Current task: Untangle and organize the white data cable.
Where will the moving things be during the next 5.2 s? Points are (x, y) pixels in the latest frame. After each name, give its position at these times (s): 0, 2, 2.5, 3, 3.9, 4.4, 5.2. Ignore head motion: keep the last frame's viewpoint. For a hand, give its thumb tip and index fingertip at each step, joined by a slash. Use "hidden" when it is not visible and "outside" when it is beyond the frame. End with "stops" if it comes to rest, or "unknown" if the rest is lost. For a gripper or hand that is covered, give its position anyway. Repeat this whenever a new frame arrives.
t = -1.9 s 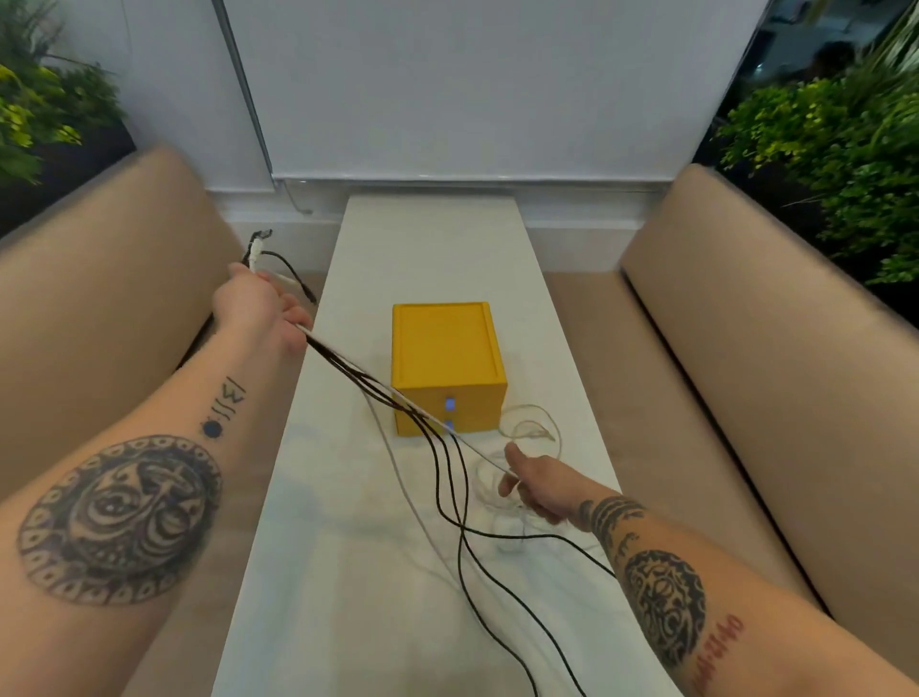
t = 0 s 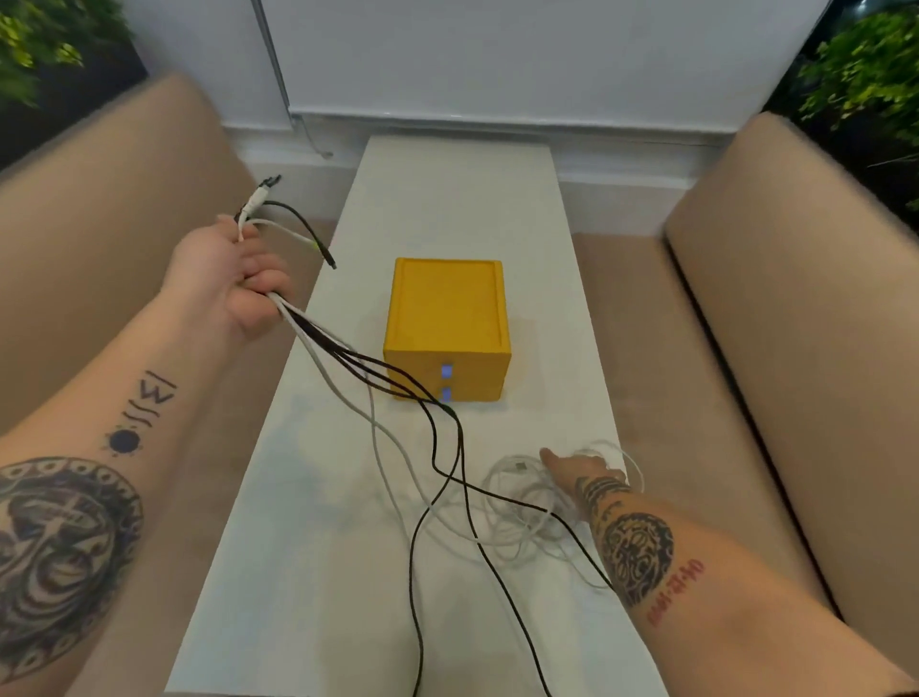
bundle of black and white cables: (416, 400) (400, 313) (471, 300) (469, 330) (489, 310) (467, 328) (458, 347)
right hand: (545, 448)/(587, 466) (485, 454)/(498, 473) (543, 536)/(583, 519) (609, 431)/(581, 467) (600, 518)/(606, 559) (391, 488)/(445, 378) (597, 418)/(623, 468)

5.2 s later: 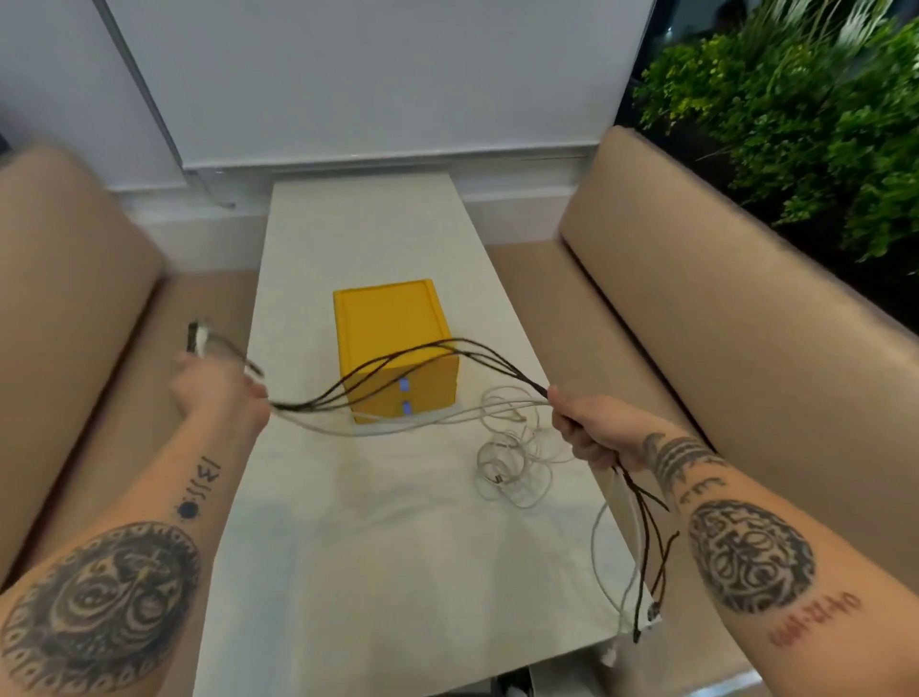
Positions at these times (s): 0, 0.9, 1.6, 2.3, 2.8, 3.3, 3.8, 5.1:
bundle of black and white cables: (416, 354) (440, 444) (469, 377) (434, 353) (437, 359) (445, 367) (448, 352) (437, 351)
left hand: (210, 363)/(223, 360) (284, 489)/(277, 458) (502, 412)/(496, 366) (309, 354)/(295, 375) (256, 362)/(254, 381) (333, 317)/(324, 339) (439, 352)/(421, 371) (246, 392)/(251, 432)
right hand: (544, 388)/(572, 424) (578, 433)/(623, 449) (467, 358)/(522, 373) (555, 346)/(583, 371) (593, 341)/(605, 380) (614, 391)/(631, 442) (433, 371)/(431, 358) (354, 270)/(365, 307)

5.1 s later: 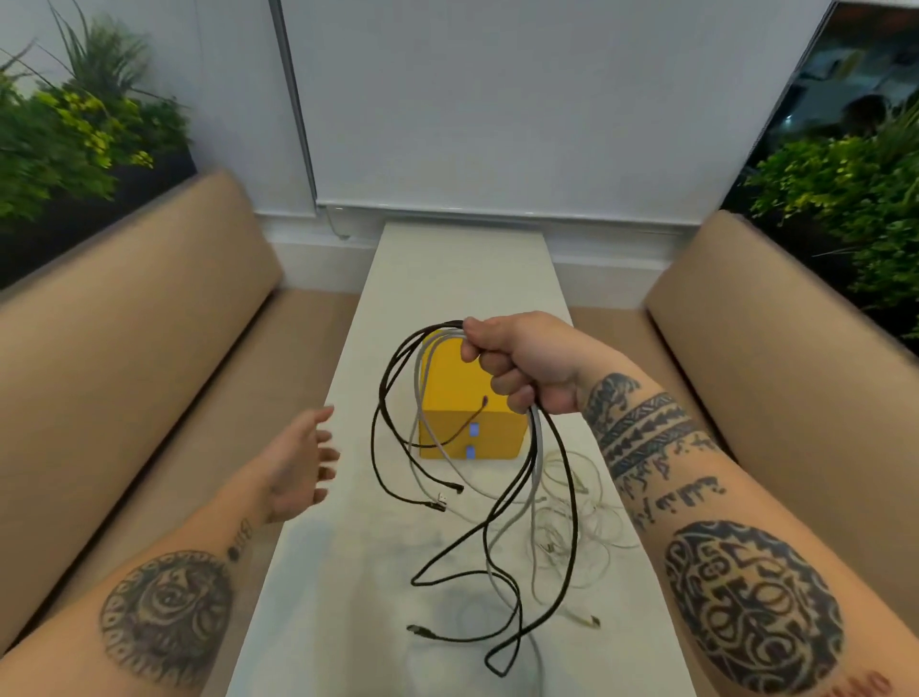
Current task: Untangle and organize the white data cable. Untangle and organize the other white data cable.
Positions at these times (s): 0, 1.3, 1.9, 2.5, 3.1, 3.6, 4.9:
bundle of black and white cables: (528, 410) (508, 532) (525, 549) (531, 521) (528, 521) (512, 508) (516, 502)
white data cable: (573, 486) (573, 486) (573, 486) (560, 485) (554, 470) (552, 378) (492, 410)
white data cable: (572, 539) (572, 539) (572, 539) (572, 539) (572, 539) (540, 412) (483, 482)
left hand: (345, 410)/(337, 446) (323, 375)/(328, 384) (354, 327)/(360, 374) (356, 317)/(364, 361) (377, 328)/(364, 367) (414, 278)/(406, 305) (413, 294)/(386, 296)
right hand: (466, 323)/(471, 357) (555, 551)/(568, 580) (556, 560)/(553, 594) (577, 461)/(579, 468) (551, 428)/(555, 436) (562, 264)/(565, 265) (504, 423)/(505, 431)

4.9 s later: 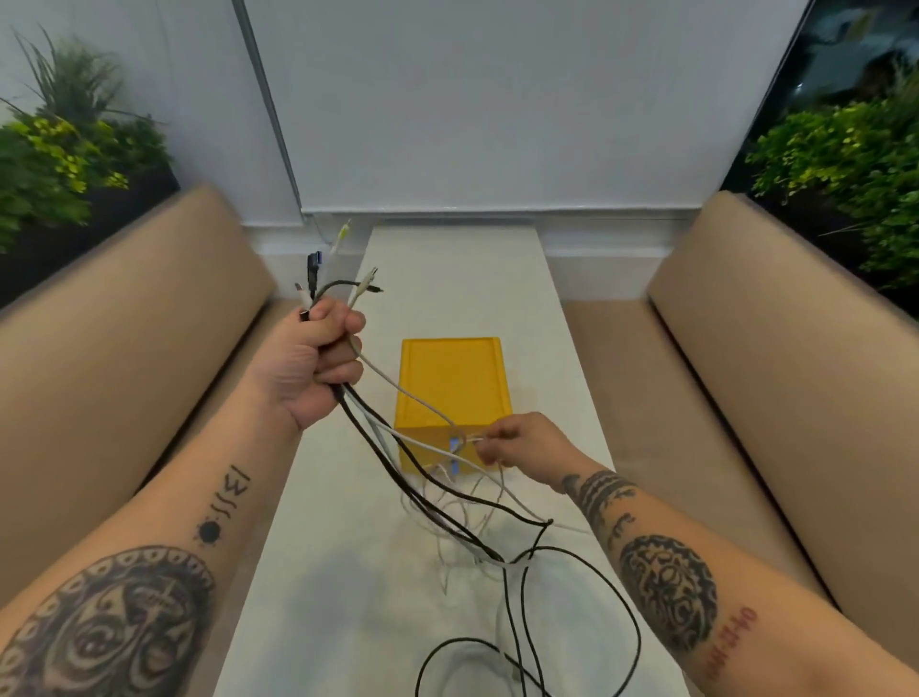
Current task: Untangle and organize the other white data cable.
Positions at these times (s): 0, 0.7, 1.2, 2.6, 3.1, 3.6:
bundle of black and white cables: (474, 539) (475, 545) (420, 529) (407, 526) (401, 528) (370, 516)
white data cable: (457, 431) (443, 412) (494, 403) (417, 452) (454, 413) (464, 397)
white data cable: (459, 503) (456, 453) (519, 438) (452, 486) (505, 449) (604, 451)
left hand: (354, 315)/(321, 320) (397, 340)/(376, 347) (309, 327)/(304, 326) (333, 308)/(298, 315) (292, 377)/(287, 377) (259, 375)/(257, 371)
right hand: (475, 442)/(476, 451) (469, 376)/(472, 383) (597, 401)/(593, 403) (429, 502)/(451, 482) (554, 383)/(556, 418) (650, 422)/(639, 443)

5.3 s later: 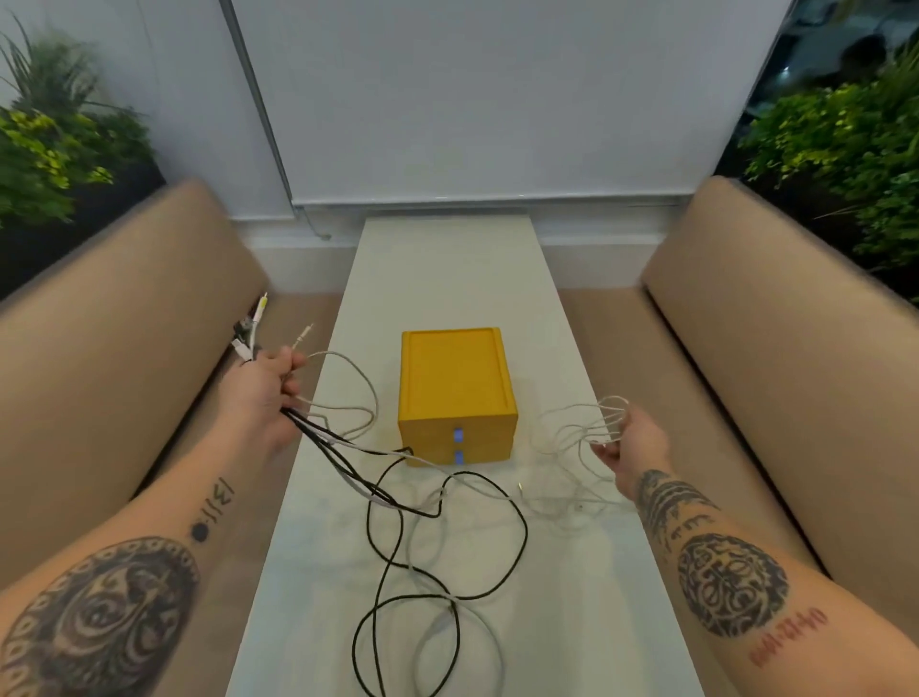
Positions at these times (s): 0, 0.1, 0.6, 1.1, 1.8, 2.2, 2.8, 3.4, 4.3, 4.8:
bundle of black and white cables: (395, 503) (395, 505) (409, 509) (430, 494) (433, 495) (438, 491) (445, 488) (424, 421) (405, 371) (448, 388)
white data cable: (359, 410) (367, 415) (458, 397) (446, 419) (478, 406) (469, 440) (469, 416) (470, 392) (508, 476) (472, 477)
white data cable: (582, 446) (566, 435) (548, 472) (566, 488) stops
left hand: (289, 354)/(290, 360) (308, 356)/(308, 363) (367, 332)/(340, 332) (433, 315)/(401, 317) (394, 254)/(413, 319) (412, 302)/(440, 305) (420, 277)/(450, 290) (322, 146)/(329, 180) (208, 28)/(203, 50) (333, 96)/(331, 114)
right hand: (614, 408)/(617, 414) (600, 408)/(597, 419) (545, 433)/(542, 434) (444, 294)/(442, 301) (429, 279)/(436, 282) (434, 282)/(425, 278) (432, 279)/(428, 283) (479, 385)/(469, 406) (602, 616)/(631, 669) (449, 386)/(441, 342)

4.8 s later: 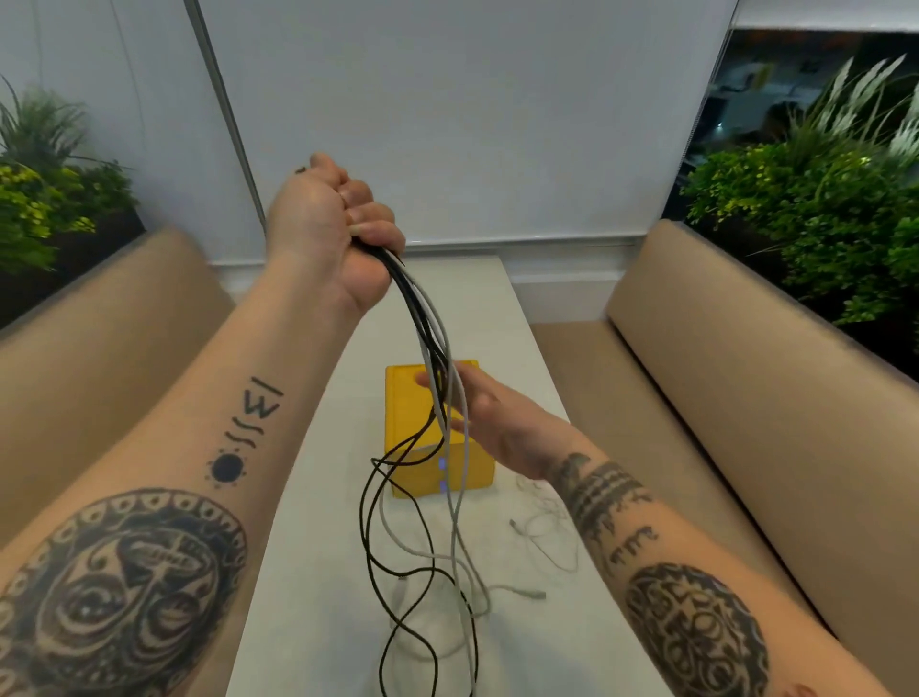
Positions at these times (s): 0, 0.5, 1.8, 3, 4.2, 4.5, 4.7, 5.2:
bundle of black and white cables: (438, 410) (456, 454) (416, 548) (410, 590) (494, 540) (494, 549) (492, 550) (497, 544)
white data cable: (462, 489) (499, 564) (472, 556) (459, 554) hidden hidden hidden hidden
white data cable: (546, 514) (546, 514) (546, 514) (545, 472) (552, 495) (542, 519) (534, 517) (552, 508)
left hand: (337, 167)/(338, 183) (304, 243)/(306, 261) (207, 434)/(222, 436) (258, 443)/(251, 462) (406, 351)/(423, 367) (418, 343)/(439, 369) (425, 341)/(440, 356) (392, 313)/(414, 337)
right hand: (438, 408)/(429, 371) (445, 455)/(467, 495) (582, 603)/(613, 650) (516, 527)/(532, 534) (508, 339)/(491, 343) (455, 352)/(441, 355) (442, 363)/(423, 363) (463, 394)/(452, 371)

